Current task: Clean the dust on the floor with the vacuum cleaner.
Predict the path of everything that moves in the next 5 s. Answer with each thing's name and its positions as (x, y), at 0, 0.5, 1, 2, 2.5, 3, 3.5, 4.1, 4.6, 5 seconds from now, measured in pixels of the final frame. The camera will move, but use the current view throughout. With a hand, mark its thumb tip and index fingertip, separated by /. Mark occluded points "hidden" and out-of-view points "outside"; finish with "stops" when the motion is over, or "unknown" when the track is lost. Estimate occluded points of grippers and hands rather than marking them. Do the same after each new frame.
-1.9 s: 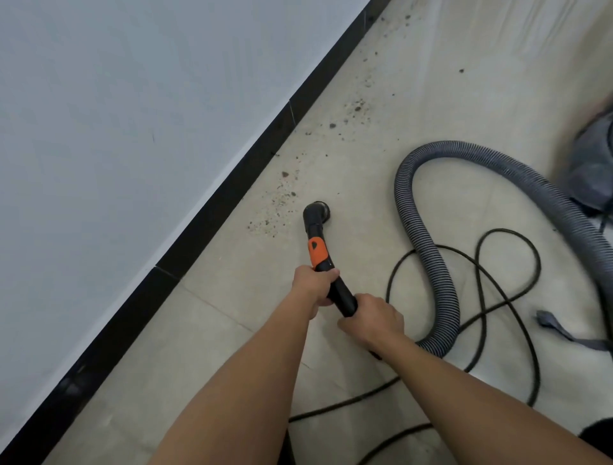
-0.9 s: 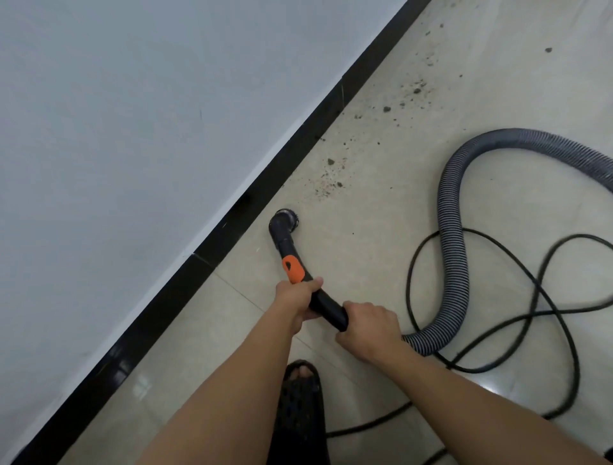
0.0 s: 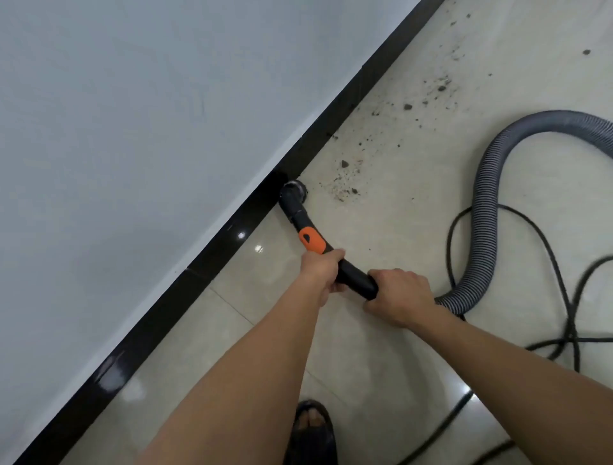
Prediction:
black and orange vacuum wand with brush nozzle and grey hose: (316, 244) (335, 204) (352, 291) (445, 251) (373, 251) (348, 255) (352, 207) (378, 136) (353, 178) (379, 175)
left hand: (345, 253)/(333, 258) (357, 215)/(347, 217) (375, 310)/(366, 311) (470, 283)/(444, 275) (397, 269)/(374, 278) (372, 266)/(361, 271) (372, 214)/(359, 222) (394, 137)/(385, 147) (372, 184)/(363, 190) (396, 181)/(387, 192)
right hand: (367, 298)/(369, 288) (370, 262)/(373, 252) (396, 375)/(400, 366) (466, 347)/(468, 327) (418, 337)/(418, 319) (400, 313)/(402, 303) (391, 266)/(393, 254) (405, 186)/(412, 176) (391, 227)/(393, 218) (407, 235)/(412, 225)

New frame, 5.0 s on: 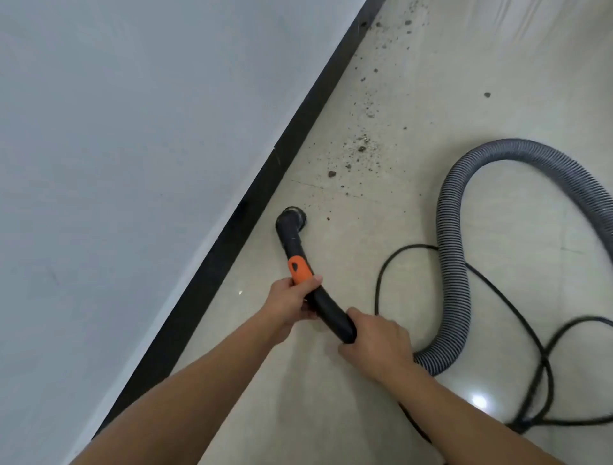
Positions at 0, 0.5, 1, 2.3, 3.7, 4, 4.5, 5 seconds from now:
black and orange vacuum wand with brush nozzle and grey hose: (303, 274) (303, 284) (341, 206) (383, 237) (377, 206) (372, 193) (382, 177) (366, 297)
left hand: (321, 279)/(317, 287) (324, 288)/(316, 297) (357, 208)/(349, 218) (398, 246)/(391, 252) (391, 210)/(384, 218) (388, 193)/(382, 205) (398, 187)/(391, 189) (398, 308)/(388, 306)
right hand: (342, 342)/(347, 327) (346, 350)/(352, 333) (361, 266)/(370, 258) (391, 304)/(406, 301) (386, 268)/(396, 260) (395, 249)/(406, 240) (394, 239)/(404, 230) (432, 349)/(430, 331)

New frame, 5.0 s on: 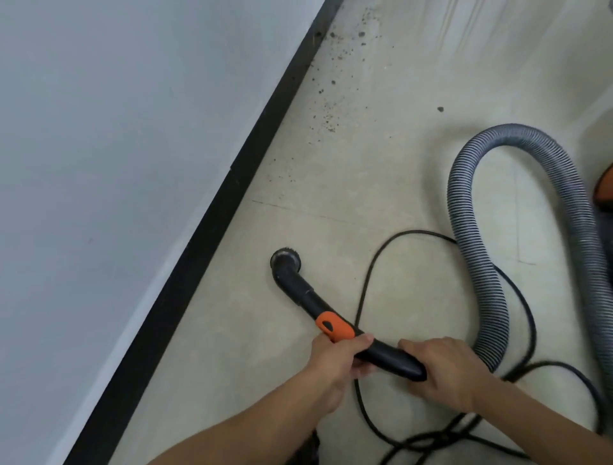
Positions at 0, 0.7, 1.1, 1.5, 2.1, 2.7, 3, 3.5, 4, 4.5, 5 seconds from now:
black and orange vacuum wand with brush nozzle and grey hose: (338, 329) (303, 215) (277, 208) (281, 184) (310, 171) (340, 166) (322, 165) (312, 155) (317, 112) (308, 112) (310, 150)
left hand: (372, 341)/(362, 337) (320, 219)/(314, 226) (292, 209)/(293, 217) (295, 185)/(293, 193) (321, 175)/(317, 184) (350, 172)/(343, 179) (334, 174)/(329, 180) (325, 159)/(321, 167) (330, 113)/(327, 124) (319, 118)/(316, 130) (324, 158)/(322, 166)
right hand: (408, 380)/(405, 358) (332, 276)/(339, 268) (310, 260)/(317, 251) (310, 236)/(318, 227) (325, 225)/(333, 218) (336, 214)/(348, 215) (331, 214)/(341, 210) (333, 200)/(340, 194) (342, 150)/(346, 143) (323, 152)/(329, 148) (334, 190)/(340, 185)

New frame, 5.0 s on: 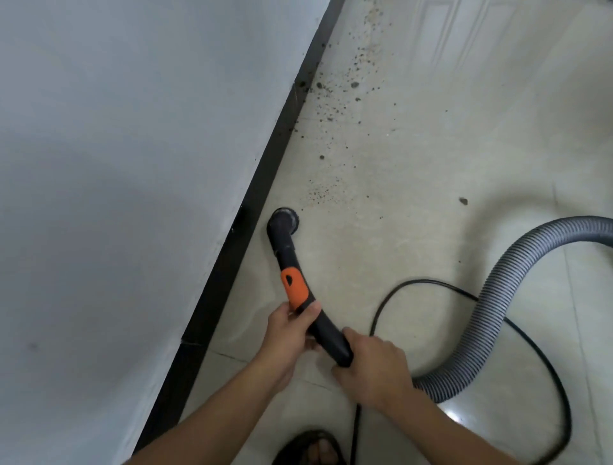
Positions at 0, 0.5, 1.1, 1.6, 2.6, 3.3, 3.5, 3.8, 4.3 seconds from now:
black and orange vacuum wand with brush nozzle and grey hose: (297, 291) (316, 194) (336, 223) (346, 279) (447, 321) (479, 292) (401, 313) (325, 351) (389, 212)
left hand: (317, 306)/(315, 310) (329, 204)/(327, 213) (349, 236)/(348, 245) (358, 299)/(356, 305) (463, 354)/(457, 352) (495, 320)/(482, 320) (423, 349)/(411, 344) (358, 379)/(353, 383) (408, 222)/(399, 231)
right hand: (334, 365)/(343, 350) (331, 259)/(339, 251) (348, 293)/(360, 286) (354, 361)/(367, 349) (425, 404)/(442, 391) (453, 372)/(467, 373) (405, 408)/(420, 398) (375, 432)/(380, 408) (410, 281)/(422, 270)

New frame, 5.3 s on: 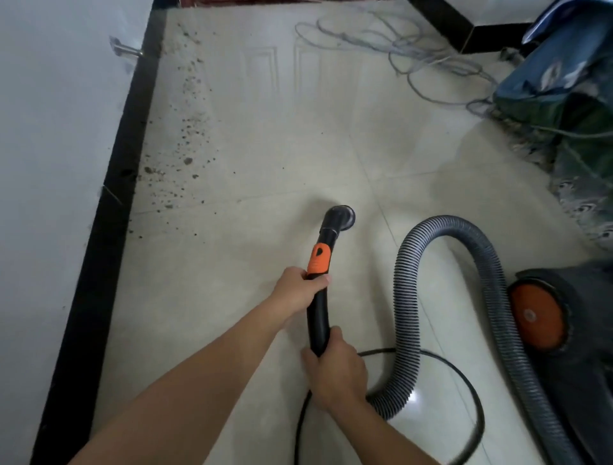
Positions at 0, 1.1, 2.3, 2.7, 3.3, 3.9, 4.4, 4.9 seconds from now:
black and orange vacuum wand with brush nozzle and grey hose: (319, 266) (269, 193) (234, 200) (230, 308) (189, 287) (167, 198) (162, 196) (211, 196)
left hand: (330, 278)/(322, 289) (285, 207)/(278, 215) (250, 203)/(244, 211) (249, 305)/(245, 310) (205, 282)/(206, 291) (183, 194)/(183, 205) (178, 197)/(175, 207) (224, 198)/(222, 208)
right hand: (306, 343)/(321, 342) (278, 255)/(289, 252) (267, 259)/(277, 251) (303, 339)/(304, 325) (258, 317)/(259, 302) (223, 231)/(223, 221) (210, 236)/(212, 226) (250, 242)/(255, 233)

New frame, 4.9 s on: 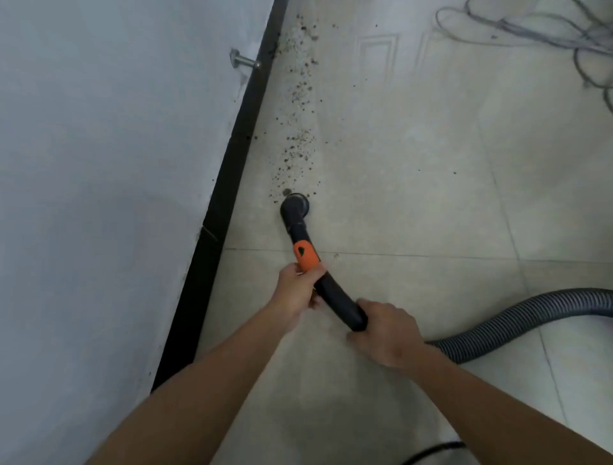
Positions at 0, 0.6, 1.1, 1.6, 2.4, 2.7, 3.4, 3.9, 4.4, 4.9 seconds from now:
black and orange vacuum wand with brush nozzle and grey hose: (309, 261) (291, 244) (286, 171) (266, 171) (306, 193) (282, 215) (346, 204) (447, 194) (304, 221) (297, 142)
left hand: (324, 265)/(319, 274) (307, 246)/(303, 256) (299, 172)/(295, 185) (277, 172)/(275, 185) (316, 199)/(313, 210) (294, 221)/(289, 230) (355, 211)/(346, 222) (462, 201)/(445, 213) (319, 228)/(314, 235) (307, 147)/(301, 156)
right hand: (348, 334)/(355, 320) (335, 304)/(341, 291) (315, 227)/(320, 220) (299, 220)/(303, 212) (323, 254)/(334, 249) (301, 280)/(314, 272) (351, 273)/(362, 270) (440, 267)/(451, 269) (349, 280)/(355, 267) (322, 189)/(329, 180)

